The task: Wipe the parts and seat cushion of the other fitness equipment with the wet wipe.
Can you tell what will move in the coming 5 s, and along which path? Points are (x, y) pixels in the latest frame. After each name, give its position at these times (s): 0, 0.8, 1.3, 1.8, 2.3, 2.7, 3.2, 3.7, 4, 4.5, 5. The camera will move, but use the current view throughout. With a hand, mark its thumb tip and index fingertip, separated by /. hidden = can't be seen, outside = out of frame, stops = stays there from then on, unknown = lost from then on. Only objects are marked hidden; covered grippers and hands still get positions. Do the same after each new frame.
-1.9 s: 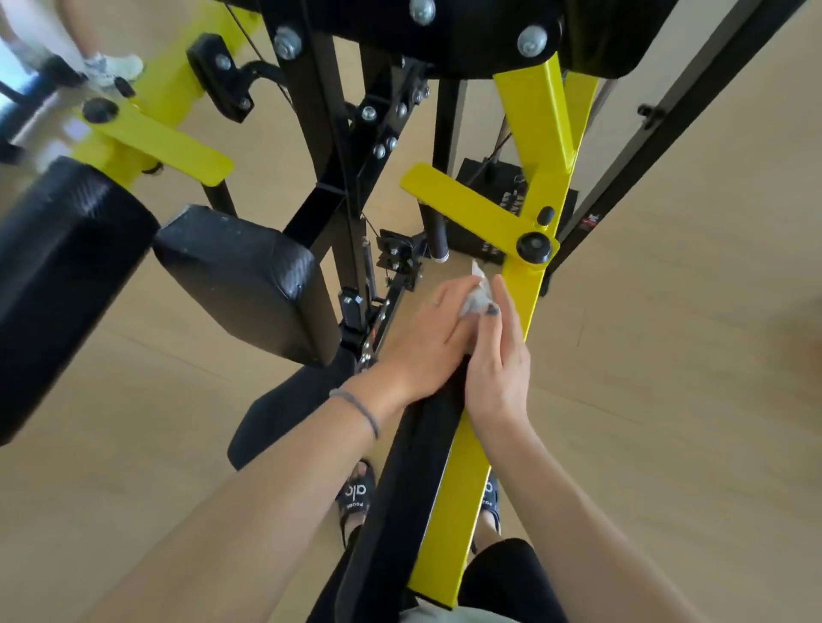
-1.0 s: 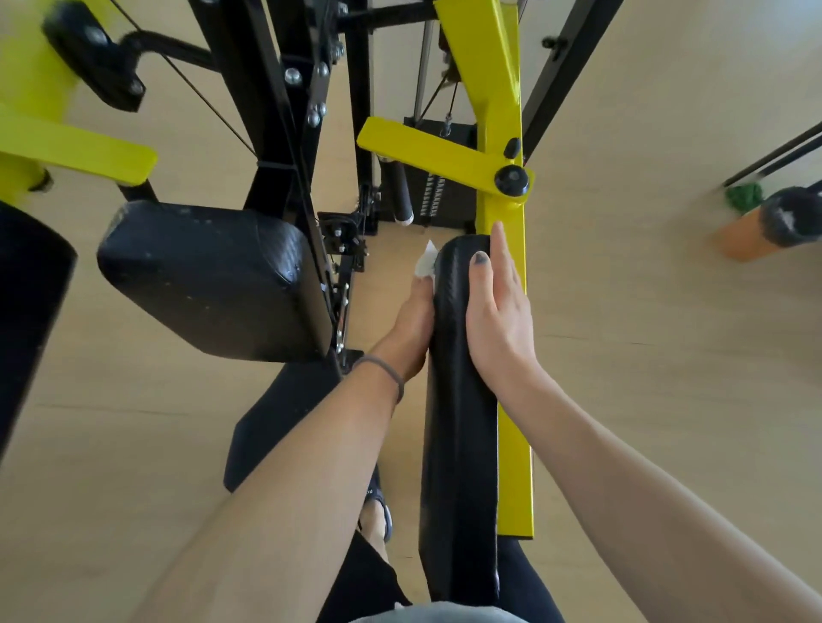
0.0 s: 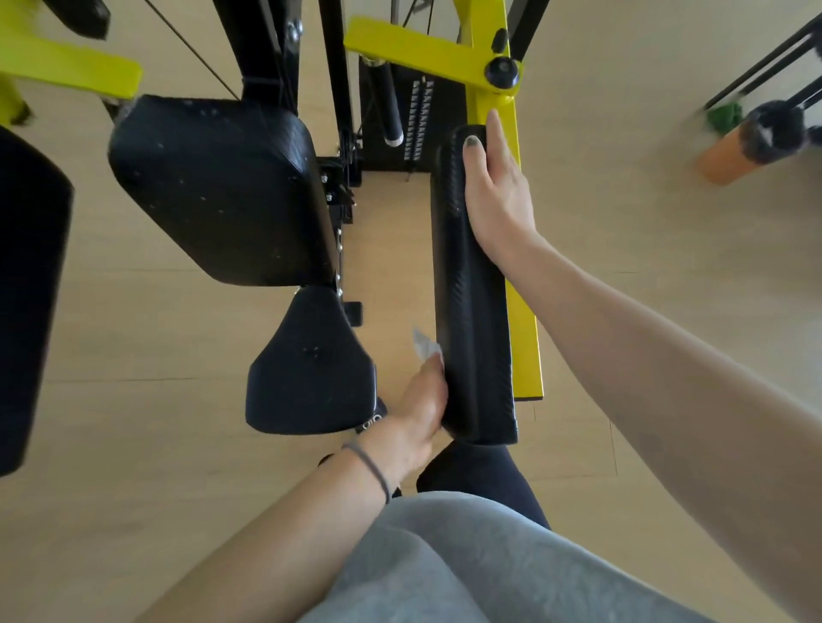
white wet wipe: (426, 347) (449, 421) (453, 195) (401, 128) (389, 90) (382, 86) (383, 86) (384, 86) (385, 86) (394, 122) (402, 155)
left hand: (439, 347)/(472, 362) (451, 401)/(476, 402) (472, 202)/(473, 184) (407, 148)/(422, 158) (388, 85)/(390, 75) (406, 83)/(384, 77) (390, 91)/(390, 63) (405, 34)/(398, 55) (399, 66)/(397, 82) (397, 51)/(397, 67) (411, 136)/(404, 139)
right hand: (476, 141)/(495, 109) (470, 143)/(496, 109) (474, 140)/(496, 108) (491, 112)/(497, 90) (439, 16)/(425, 23) (433, 26)/(421, 33) (430, 29)/(421, 30) (427, 39)/(421, 31) stops

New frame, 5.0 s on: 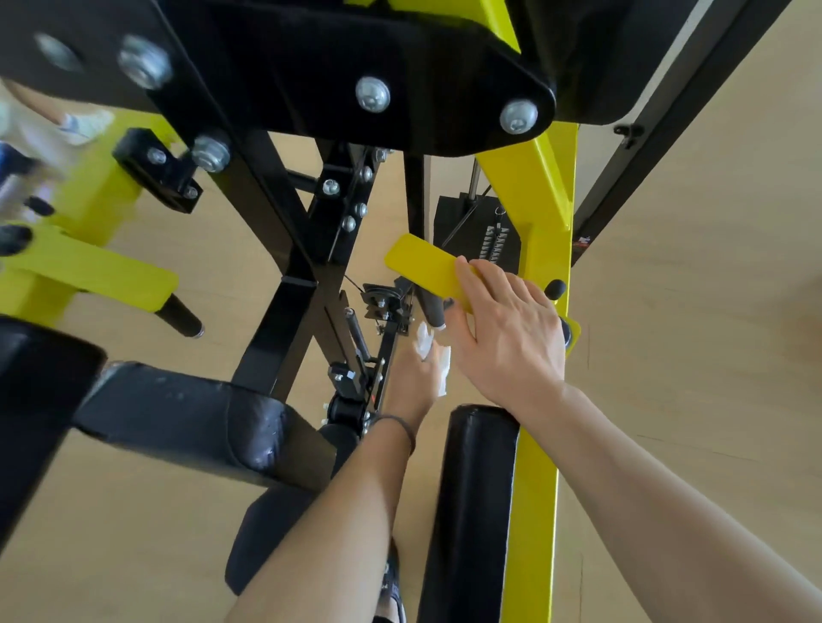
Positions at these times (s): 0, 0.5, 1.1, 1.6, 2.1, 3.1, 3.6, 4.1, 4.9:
white wet wipe: (434, 356) (305, 359) (235, 424) (226, 395) (204, 404) (179, 420) (185, 431) (171, 401) (123, 368)
left hand: (446, 341)/(442, 336) (262, 362)/(271, 308) (214, 417)/(217, 336) (212, 392)/(219, 327) (181, 399)/(204, 335) (158, 409)/(145, 386) (165, 437)/(164, 421) (142, 404)/(160, 383) (93, 373)/(133, 344)
right hand: (455, 296)/(463, 269) (387, 315)/(385, 278) (251, 408)/(263, 371) (280, 386)/(242, 411) (270, 392)/(239, 400) (269, 392)/(238, 422) (271, 393)/(246, 410) (274, 393)/(253, 406) (273, 393)/(261, 395)

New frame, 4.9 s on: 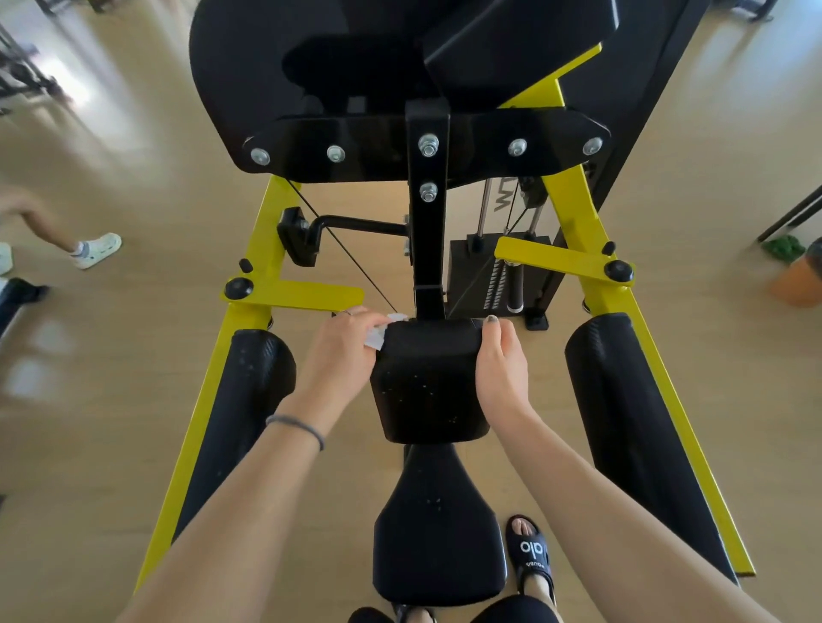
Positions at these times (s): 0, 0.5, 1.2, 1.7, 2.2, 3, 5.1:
white wet wipe: (381, 333) (391, 332) (436, 390) (422, 366) (385, 391) (380, 425) (402, 444)
left hand: (365, 339)/(385, 316) (372, 350)/(393, 314) (440, 385)/(432, 385) (420, 362)/(420, 363) (393, 385)/(391, 377) (387, 423)/(390, 415) (408, 448)/(389, 448)

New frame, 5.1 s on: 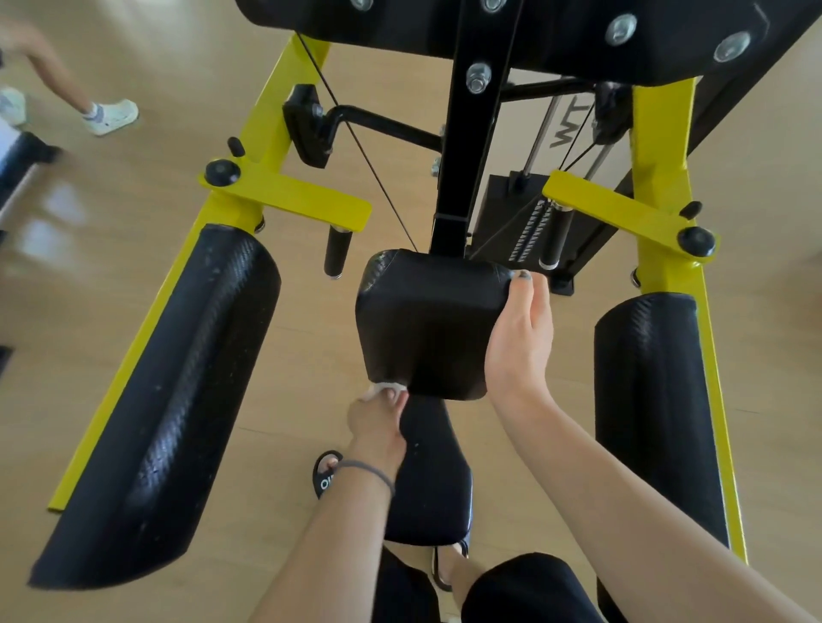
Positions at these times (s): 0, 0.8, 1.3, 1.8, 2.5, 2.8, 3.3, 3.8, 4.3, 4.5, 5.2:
white wet wipe: (387, 389) (375, 387) (367, 385) (391, 379) (432, 369) (444, 348) (518, 359) (510, 325) (526, 310) (509, 272) (510, 278)
right hand: (522, 277)/(499, 293) (522, 278)/(501, 297) (523, 280)/(500, 294) (520, 276)/(498, 291) (544, 269)/(489, 282) (567, 280)/(502, 278) (577, 296)/(521, 283) (536, 365)/(520, 307) (525, 339)/(528, 294) (523, 284)/(506, 262) (508, 306)/(518, 269)

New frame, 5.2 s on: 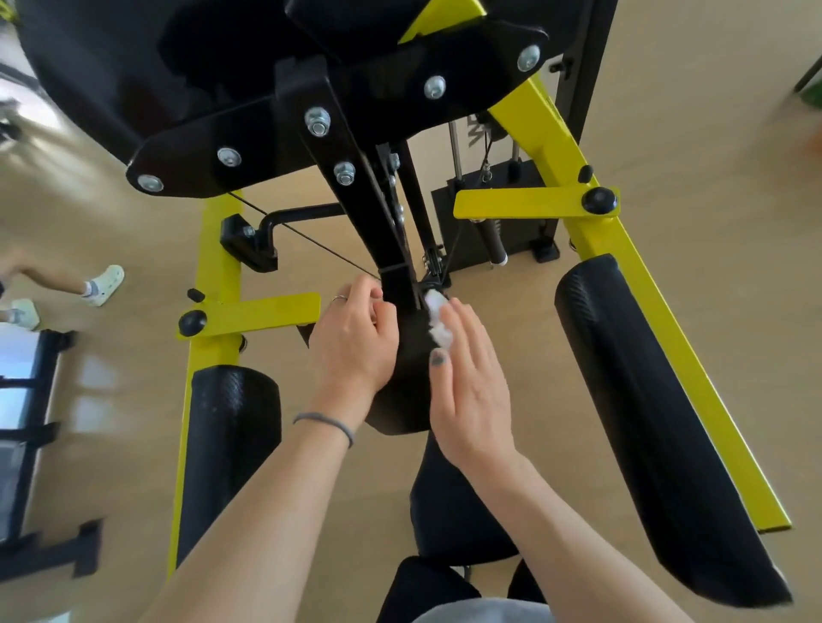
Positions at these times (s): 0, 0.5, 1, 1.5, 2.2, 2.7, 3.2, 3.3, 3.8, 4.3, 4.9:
white wet wipe: (438, 317) (478, 354) (466, 421) (464, 421) (461, 422) (444, 380) (418, 313) (373, 330) (397, 310) (377, 317) (327, 345)
left hand: (376, 298)/(380, 302) (387, 299)/(386, 312) (380, 298)/(381, 314) (378, 300)/(380, 314) (378, 302)/(380, 317) (375, 301)/(376, 318) (345, 294)/(360, 310) (337, 295)/(352, 307) (313, 300)/(333, 303) (305, 293)/(330, 296) (315, 305)/(326, 308)
right hand: (443, 343)/(444, 304) (485, 361)/(469, 342) (497, 409)/(462, 400) (496, 407)/(452, 393) (497, 415)/(457, 402) (495, 352)/(460, 358) (434, 306)/(409, 305) (375, 311)/(381, 344) (392, 280)/(416, 330) (354, 274)/(372, 324) (304, 306)/(328, 346)

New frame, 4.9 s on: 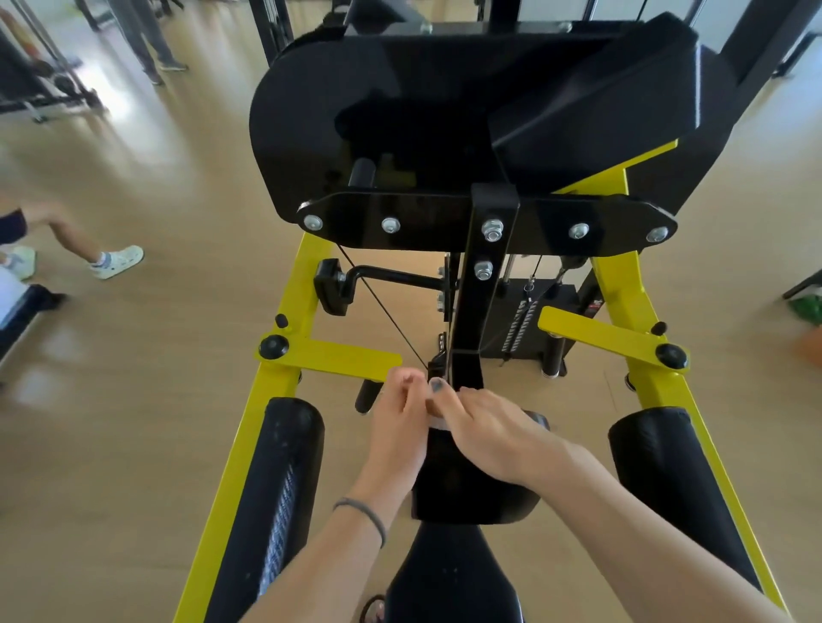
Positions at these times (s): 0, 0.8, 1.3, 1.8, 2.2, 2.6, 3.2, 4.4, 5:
white wet wipe: (437, 419) (367, 396) (288, 467) (248, 487) (255, 446) (237, 508) (250, 453) (223, 570) outside
left hand: (423, 374)/(432, 381) (369, 393)/(360, 384) (284, 477)/(299, 469) (267, 499)/(242, 430) (225, 487)/(239, 453) (235, 487)/(257, 463) (255, 478)/(269, 457) (228, 487)/(255, 454) (242, 489)/(254, 450)
right hand: (435, 378)/(427, 417) (399, 363)/(383, 379) (304, 456)/(303, 426) (232, 539)/(233, 485) (245, 490)/(261, 440) (227, 573)/(240, 511) (225, 500)/(257, 449) outside/(216, 571) outside

